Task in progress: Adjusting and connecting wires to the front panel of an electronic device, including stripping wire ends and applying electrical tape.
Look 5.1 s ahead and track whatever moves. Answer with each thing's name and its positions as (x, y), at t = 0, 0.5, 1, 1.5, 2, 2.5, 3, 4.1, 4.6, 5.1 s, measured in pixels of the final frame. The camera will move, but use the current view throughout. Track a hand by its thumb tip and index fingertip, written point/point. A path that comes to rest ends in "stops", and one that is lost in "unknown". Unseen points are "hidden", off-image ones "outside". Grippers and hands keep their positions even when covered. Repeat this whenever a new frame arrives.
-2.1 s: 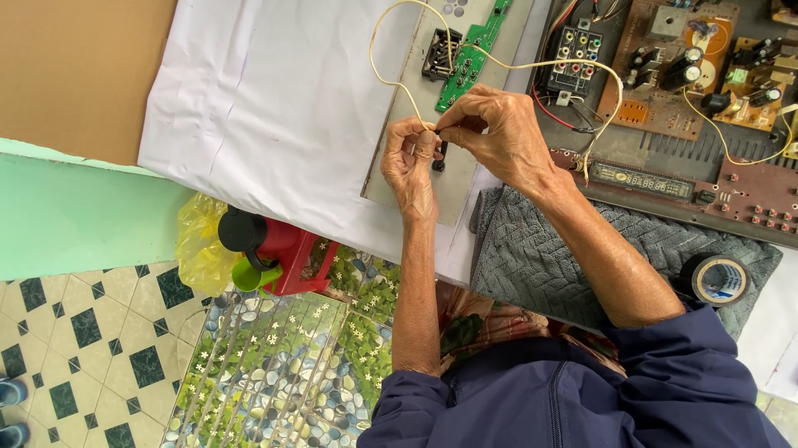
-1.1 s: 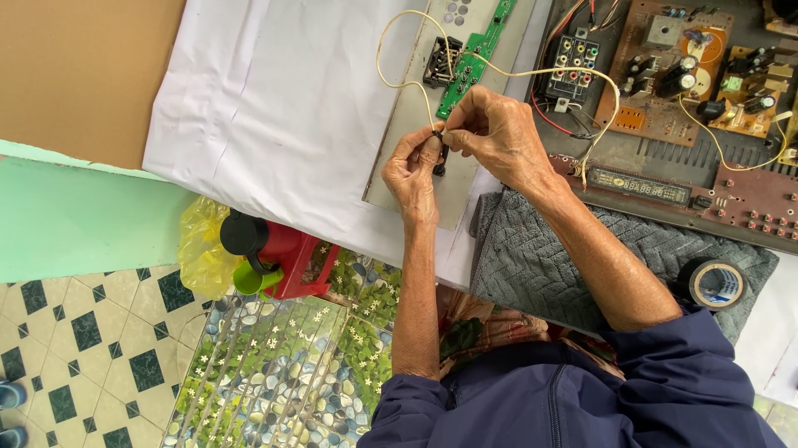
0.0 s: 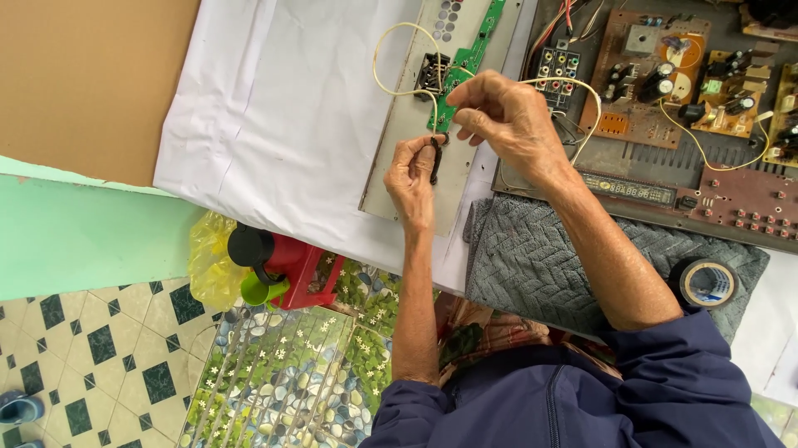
left hand: (429, 146)/(437, 139) (421, 143)/(427, 132) (433, 151)/(431, 153) (443, 149)/(430, 151) (437, 147)/(430, 142) (437, 145)/(441, 147) (441, 147)/(437, 151) (434, 151)/(435, 142) (515, 156)/(512, 140) (483, 213)/(479, 199)
right hand: (454, 115)/(449, 108) (426, 130)/(433, 130) (424, 132)/(431, 133) (424, 135)/(433, 138) (429, 131)/(435, 135) (431, 129)/(436, 132) (501, 60)/(494, 52) (549, 32)/(539, 22) outside (495, 101)/(503, 79)

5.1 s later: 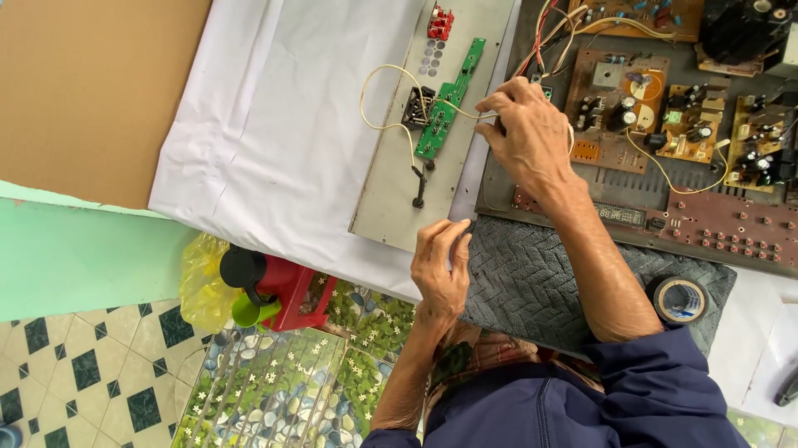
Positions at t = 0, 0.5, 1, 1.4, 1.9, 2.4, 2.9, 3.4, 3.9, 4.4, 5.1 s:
left hand: (465, 233)/(461, 220) (451, 229)/(444, 219) (449, 228)/(440, 219) (449, 229)/(440, 220) (445, 231)/(427, 217) (442, 228)/(427, 216) (441, 228)/(426, 216) (414, 221)/(407, 209) (389, 132)/(370, 110) (390, 112)/(371, 97) (405, 119)/(391, 95)
right hand: (476, 128)/(483, 109) (486, 113)/(495, 112) (524, 103)/(541, 109) (526, 97)/(537, 103) (544, 87)/(547, 97) (542, 84)/(544, 94) (542, 86)/(542, 96) (551, 89)/(552, 95) (558, 95)/(560, 95) (556, 94)/(558, 94) (551, 94)/(545, 91)

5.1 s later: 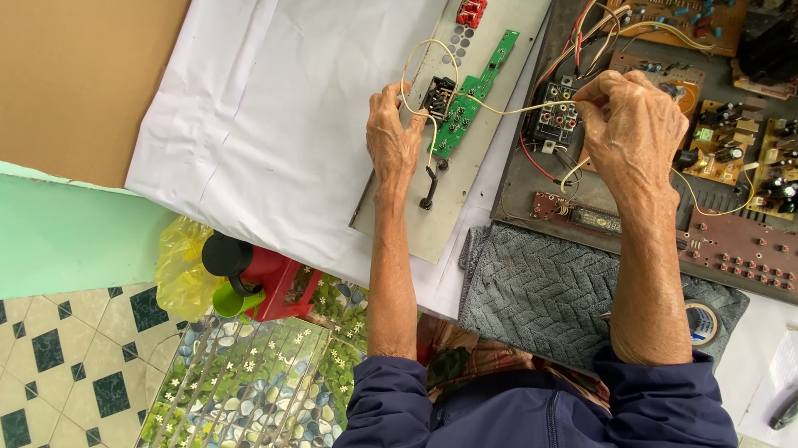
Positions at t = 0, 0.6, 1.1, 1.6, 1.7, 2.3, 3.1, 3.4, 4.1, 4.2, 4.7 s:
left hand: (422, 114)/(409, 88) (403, 121)/(399, 99) (373, 143)/(370, 127) (395, 140)/(389, 122) (409, 137)/(400, 111) (426, 116)/(417, 89) (382, 110)/(386, 88) (364, 107)/(360, 84) (468, 229)/(424, 188) (466, 235)/(426, 189) (445, 234)/(421, 195)
right hand: (586, 103)/(580, 98) (583, 103)/(577, 100) (591, 95)/(584, 95) (589, 88)/(599, 97) (591, 80)/(598, 87) (587, 79)/(587, 88) (597, 83)/(584, 72) (591, 84)/(581, 72) (593, 88)/(578, 80) (592, 86)/(578, 80) (583, 90)/(573, 84)

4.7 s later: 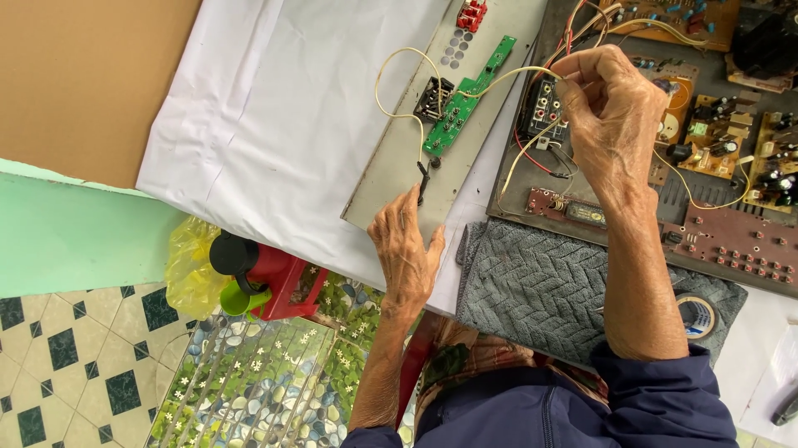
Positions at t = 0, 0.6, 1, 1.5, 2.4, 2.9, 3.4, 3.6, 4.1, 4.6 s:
cream-colored wire: (470, 95) (469, 94) (468, 97) (470, 95) (470, 96) (463, 97) (458, 106) (459, 101) (441, 78) (445, 57)
grey metal panel with green circuit board: (451, 105) (449, 103) (453, 103) (453, 103) (449, 102) (440, 97) stops
left hand: (440, 227)/(415, 188) (436, 219)/(411, 194) (454, 223)/(388, 175) (390, 193)/(387, 177) (471, 162)/(489, 132) (459, 154)/(470, 127) (507, 106)/(523, 78) (509, 102)/(519, 71) (515, 88)/(523, 61) (517, 87)/(523, 63)
right hand: (567, 80)/(556, 75) (567, 80)/(556, 75) (558, 85)/(549, 81) (560, 77)/(553, 78) (563, 80)/(559, 82) (559, 101)/(548, 88) (547, 114)/(550, 125) (534, 114)/(541, 124) (529, 76)/(526, 49) (505, 32)/(495, 26)

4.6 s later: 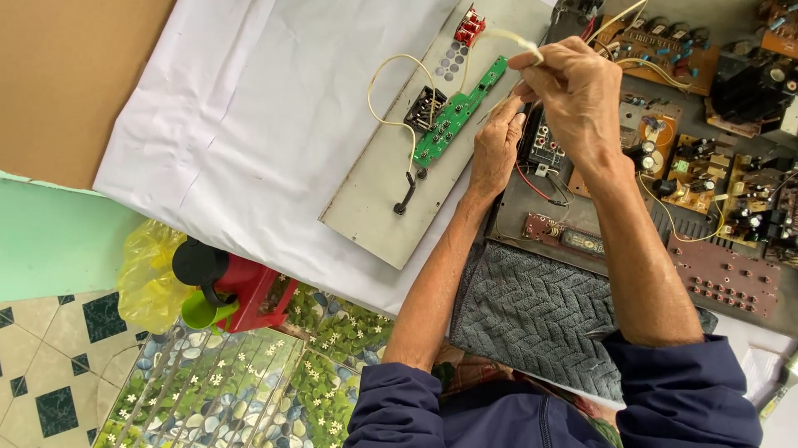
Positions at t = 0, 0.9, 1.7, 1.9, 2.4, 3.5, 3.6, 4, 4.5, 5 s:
cream-colored wire: (461, 85) (484, 105) (493, 119) (496, 119) (488, 120) (475, 85) (473, 86) (464, 83) (457, 88) (460, 90)
left hand: (521, 116)/(526, 94) (530, 123)/(539, 83) (514, 109)/(529, 111) (517, 110)/(530, 117) (520, 111)/(533, 106) (529, 120)/(528, 118) (528, 121)/(529, 121) (528, 121)/(531, 102) (524, 128)/(527, 109) (525, 125)/(527, 125)
right hand: (524, 67)/(515, 60) (597, 133)/(589, 125) (601, 179)/(596, 166) (609, 180)/(600, 170) (605, 170)/(607, 147) (495, 73)/(498, 70) (493, 71)/(495, 67) (499, 61)/(478, 62) (467, 60)/(461, 67) (475, 74)/(485, 51)

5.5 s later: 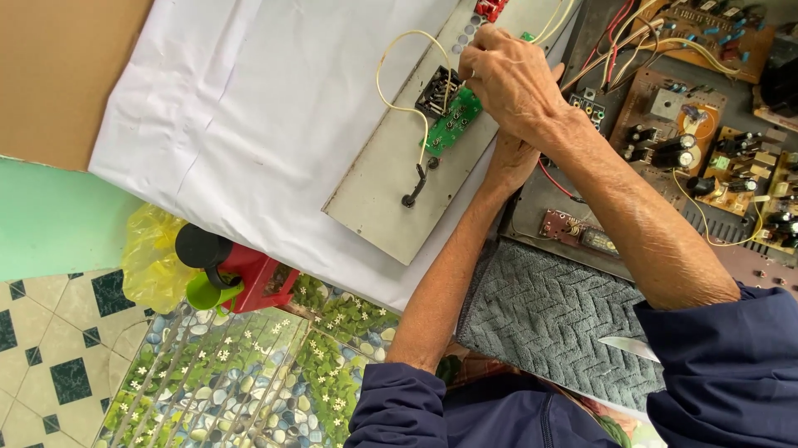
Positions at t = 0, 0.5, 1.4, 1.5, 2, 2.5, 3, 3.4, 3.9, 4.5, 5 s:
cream-colored wire: (464, 77) (460, 83) (746, 157) stops
left hand: (548, 113)/(548, 118) (548, 111)/(547, 100) (561, 109)/(562, 73) (552, 108)/(555, 73) (554, 112)/(554, 77) (555, 121)/(557, 83) (562, 123)/(561, 85) (558, 124)/(558, 84) (558, 121)/(557, 83) (561, 121)/(557, 80) (554, 117)/(552, 79)
right hand: (462, 80)/(467, 77) (471, 75)/(474, 82) outside outside outside outside outside outside outside outside outside

